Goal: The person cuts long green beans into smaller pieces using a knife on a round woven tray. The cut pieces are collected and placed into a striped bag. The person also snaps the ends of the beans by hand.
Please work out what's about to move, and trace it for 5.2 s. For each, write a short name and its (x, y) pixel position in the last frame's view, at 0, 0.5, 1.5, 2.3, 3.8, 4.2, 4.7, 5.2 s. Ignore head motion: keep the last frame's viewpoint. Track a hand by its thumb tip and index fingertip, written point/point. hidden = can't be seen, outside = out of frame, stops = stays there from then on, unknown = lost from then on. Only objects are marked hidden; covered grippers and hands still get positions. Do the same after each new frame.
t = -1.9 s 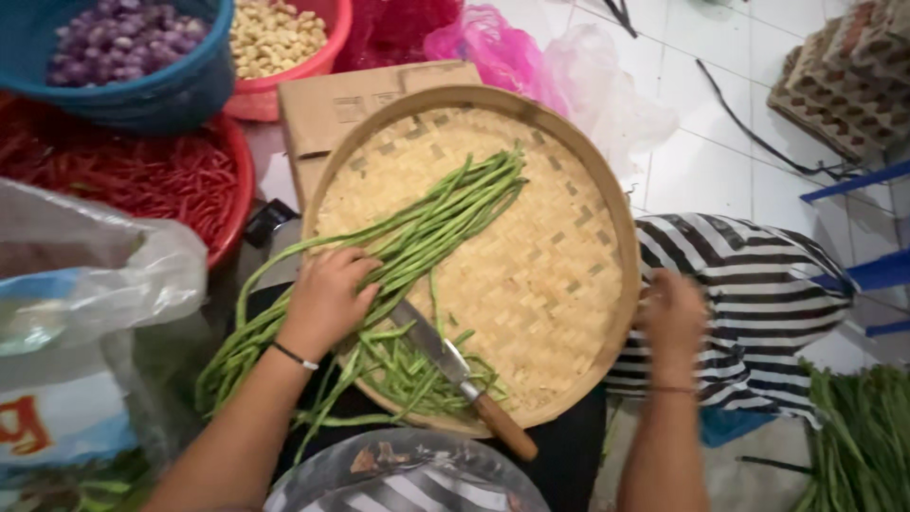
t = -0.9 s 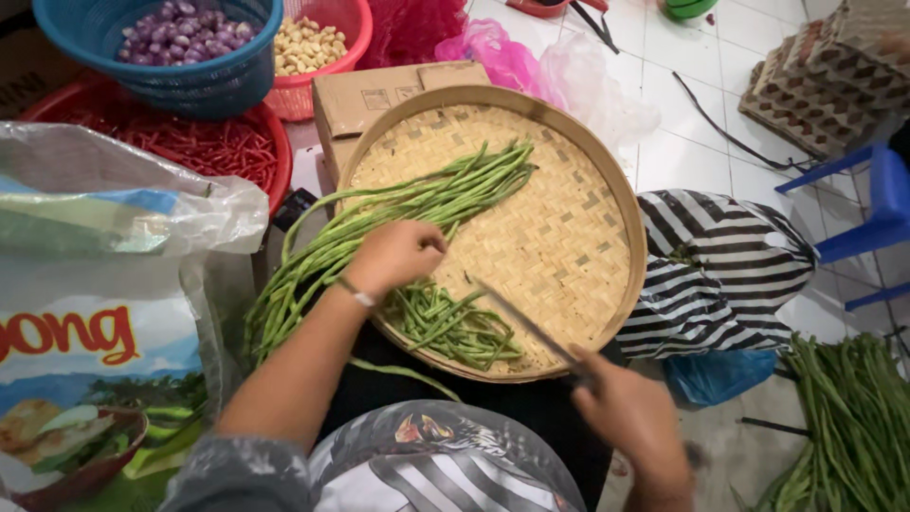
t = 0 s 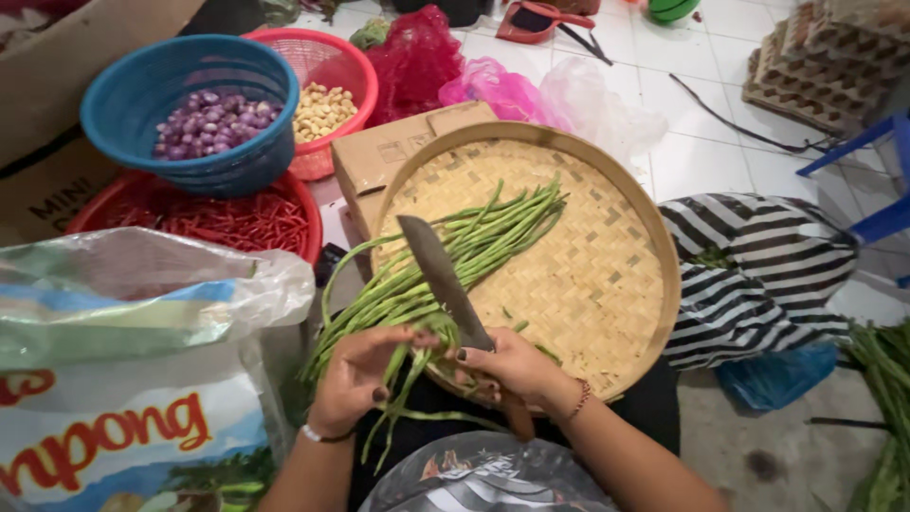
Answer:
large knife with wooden handle: (462, 316) (509, 318) (557, 303) (509, 305) (518, 286) (589, 252) (588, 243) (590, 232)
curved long green bean: (434, 330) (431, 291) (476, 300) (487, 301) (493, 308) (552, 292) (579, 276) (533, 360)
left hand: (390, 392)/(409, 343) (437, 306)/(441, 280) (439, 291)/(442, 283) (450, 313)/(452, 303) (474, 303)/(476, 292) (547, 292)/(547, 282) (582, 266)/(577, 268) (583, 252)/(578, 256)
right hand: (463, 358)/(455, 358) (494, 358)/(491, 371) (554, 344)/(551, 346) (521, 331)/(502, 316) (507, 305)/(494, 296) (570, 281)/(566, 282) (592, 270)/(602, 271) (589, 253)/(593, 256)

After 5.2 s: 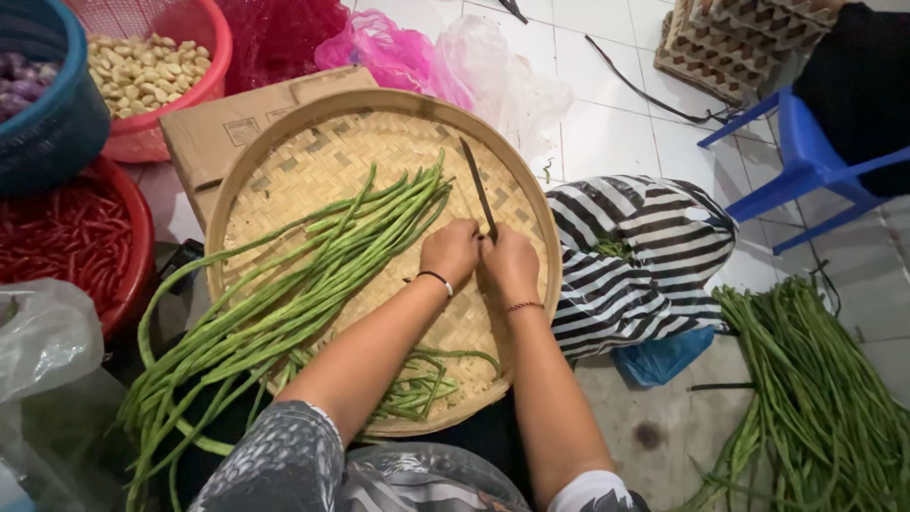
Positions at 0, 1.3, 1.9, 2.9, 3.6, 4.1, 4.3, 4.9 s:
large knife with wooden handle: (486, 210) (539, 303) (529, 283) (308, 326) (325, 319) (376, 334) (429, 267) (488, 205)
long green bean: hidden hidden (305, 298) (316, 367) (330, 369) (339, 341) (415, 297) (466, 265)
left hand: (477, 235)/(474, 238) (324, 245)/(313, 230) (312, 294)/(324, 278) (313, 387)/(322, 380) (320, 392)/(314, 385) (340, 352)/(330, 340) (413, 310)/(409, 295) (447, 282)/(449, 276)
right hand: (484, 236)/(491, 237) (525, 346)/(540, 313) (532, 316)/(521, 293) (335, 343)/(321, 345) (346, 338)/(347, 350) (399, 347)/(356, 325) (448, 291)/(421, 288) (507, 230)/(499, 241)

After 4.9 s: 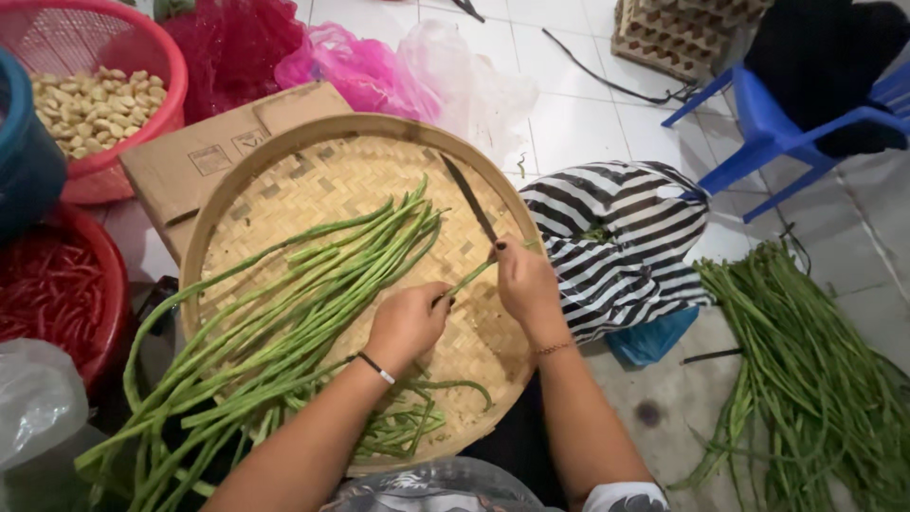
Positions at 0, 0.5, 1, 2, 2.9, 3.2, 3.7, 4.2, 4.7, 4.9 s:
large knife with wooden handle: (482, 220) (480, 229) (478, 229) (483, 234) (472, 240) (501, 231) (481, 239) (508, 241) (487, 252) (477, 256)
long green bean: (466, 280) (457, 281) (463, 286) (462, 292) (465, 296) (469, 299) (466, 296) (462, 289) (479, 289) (479, 292)
right hand: (503, 243)/(495, 254) (499, 250)/(494, 259) (499, 251)/(494, 257) (502, 253)/(500, 275) (496, 265)/(489, 278) (516, 250)/(512, 269) (505, 262)/(503, 289) (525, 263)/(499, 265) (506, 272)/(484, 282) (495, 276)/(478, 287)

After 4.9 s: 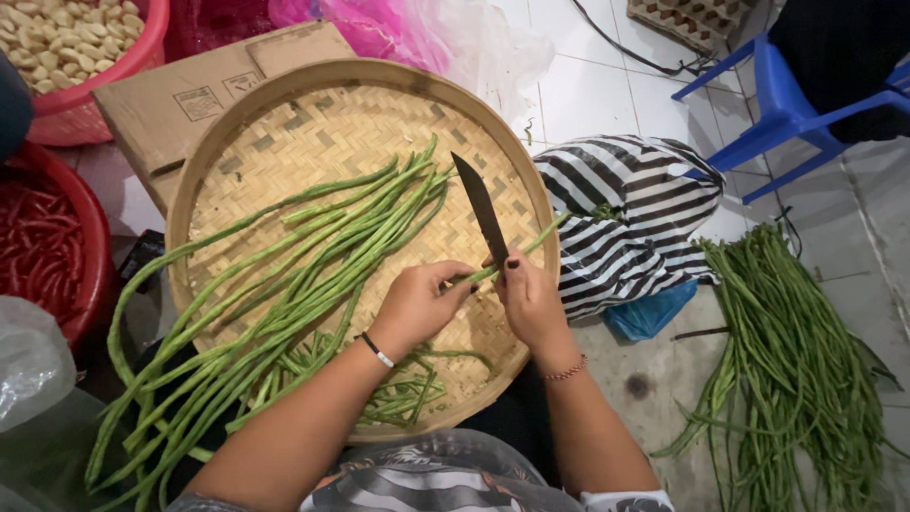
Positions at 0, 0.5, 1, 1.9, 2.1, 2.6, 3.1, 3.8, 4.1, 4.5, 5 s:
large knife with wooden handle: (492, 232) (509, 222) (532, 327) (510, 196) (504, 198) (504, 195) (501, 199) (480, 213) (494, 205) (451, 234) (488, 208)
long green bean: (491, 270) (505, 275) (442, 213) (475, 255) (481, 255) (476, 253) (483, 258) (478, 257) (474, 258) (464, 265) (458, 263)
left hand: (468, 289)/(470, 276) (471, 297)/(481, 289) (424, 238)/(429, 221) (443, 279)/(449, 275) (447, 278)/(456, 277) (444, 276)/(456, 274) (450, 283)/(458, 290) (453, 282)/(460, 280) (454, 285)/(463, 284) (451, 279)/(458, 276) (447, 277)/(457, 260)
right hand: (511, 255)/(489, 265) (532, 249)/(524, 262) (534, 347)/(512, 356) (530, 219)/(506, 234) (525, 222)/(503, 239) (527, 220)/(521, 243) (522, 226)/(511, 238) (504, 236)/(489, 246) (512, 230)/(504, 242) (480, 258)/(466, 242) (511, 237)/(500, 211)

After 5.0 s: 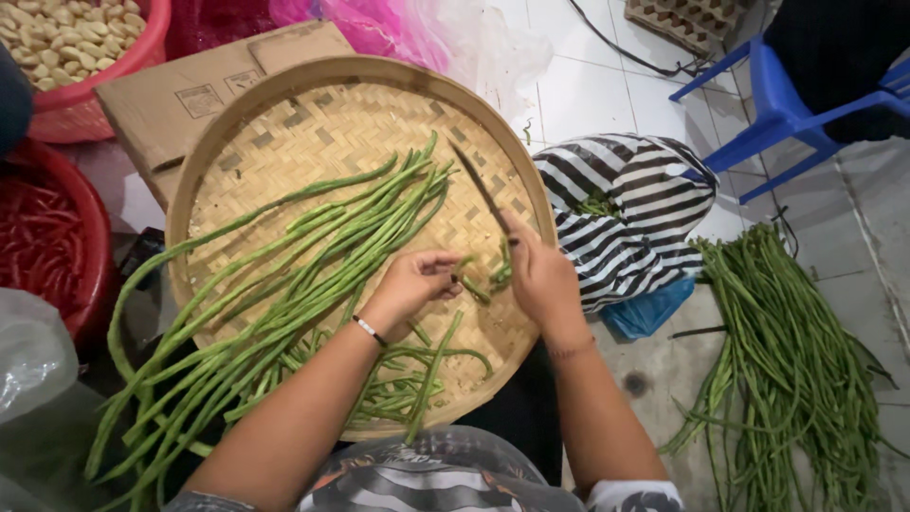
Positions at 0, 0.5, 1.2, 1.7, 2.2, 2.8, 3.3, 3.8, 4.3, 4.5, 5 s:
large knife with wooden handle: (493, 208) (436, 259) (451, 245) (552, 248) (578, 284) (576, 297) (612, 302) (503, 262) (498, 253) (491, 303) (490, 264)
long green bean: (462, 263) (446, 272) (463, 271) hidden hidden hidden hidden hidden hidden hidden hidden
long green bean: hidden hidden hidden hidden hidden (427, 225) (440, 242) (424, 331) (393, 309) (386, 303) (426, 312)
left hand: (451, 276)/(461, 260) (450, 273)/(441, 264) (466, 282)/(466, 268) (468, 342)/(461, 338) (487, 326)/(485, 325) (421, 254)/(420, 252) (415, 257)/(417, 244) (405, 342)/(418, 342) (382, 328)/(397, 331) (379, 315)/(396, 319) (401, 330)/(408, 324)
right hand: (516, 236)/(505, 211) (457, 277)/(455, 271) (476, 266)/(478, 274) (559, 253)/(531, 259) (564, 301)/(575, 279) (562, 322)/(563, 293) (618, 317)/(596, 286) (518, 293)/(482, 277) (519, 278)/(482, 296) (475, 342)/(463, 304) (476, 291)/(479, 281)

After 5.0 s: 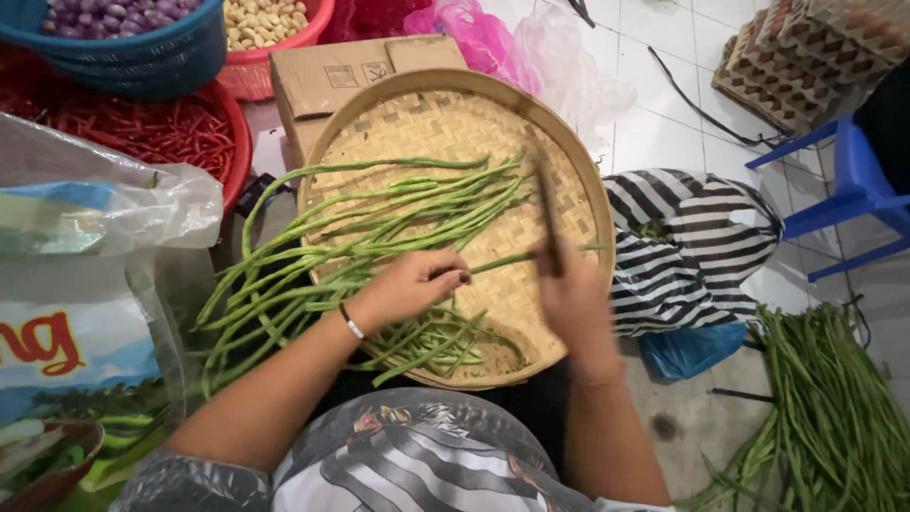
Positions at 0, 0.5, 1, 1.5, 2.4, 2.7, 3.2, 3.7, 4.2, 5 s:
large knife with wooden handle: (550, 235) (805, 276) (602, 243) (616, 232) (571, 218) (543, 225) (572, 220) (564, 221) (562, 225) (570, 223)
long green bean: (486, 266) (559, 233) (497, 280) (551, 252) (532, 264) stops
left hand: (461, 279)/(466, 279) (384, 228)/(383, 222) (449, 269)/(450, 217) (535, 262)/(540, 258) (523, 273)/(527, 271) stops
right hand: (534, 253)/(537, 248) (769, 267)/(758, 270) (578, 262)/(579, 260) (626, 254)/(611, 236) (585, 239)/(574, 239) (562, 245)/(550, 255) (585, 240)/(573, 251) (579, 244)/(568, 258) (576, 248)/(566, 249) (584, 243)/(575, 252)

